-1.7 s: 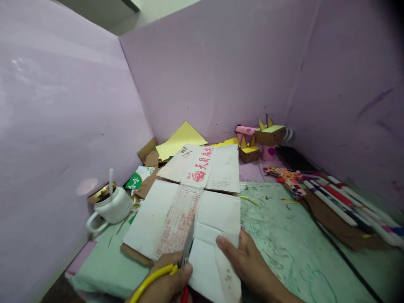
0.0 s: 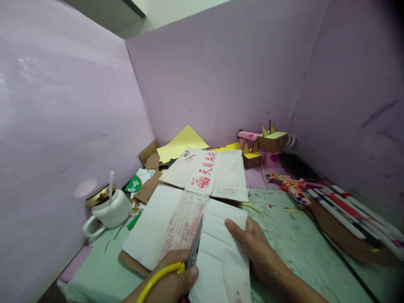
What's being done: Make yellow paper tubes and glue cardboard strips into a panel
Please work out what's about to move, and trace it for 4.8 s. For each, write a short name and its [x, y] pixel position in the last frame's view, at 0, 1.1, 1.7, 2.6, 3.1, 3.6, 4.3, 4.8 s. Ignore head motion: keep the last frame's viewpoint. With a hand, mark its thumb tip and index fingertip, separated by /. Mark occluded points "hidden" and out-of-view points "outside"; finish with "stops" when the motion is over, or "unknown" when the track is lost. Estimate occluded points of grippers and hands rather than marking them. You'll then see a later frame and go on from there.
yellow and red handled scissors: [186, 265] [190, 250] [192, 249] hidden hidden [189, 254] [188, 253] [185, 252]
left hand: [206, 267]/[209, 275] [211, 252]/[210, 270] [211, 249]/[218, 248] unknown
right hand: [225, 218]/[221, 209] [226, 218]/[222, 212] [225, 218]/[220, 211] [226, 220]/[221, 212] [219, 218]/[214, 207] stops

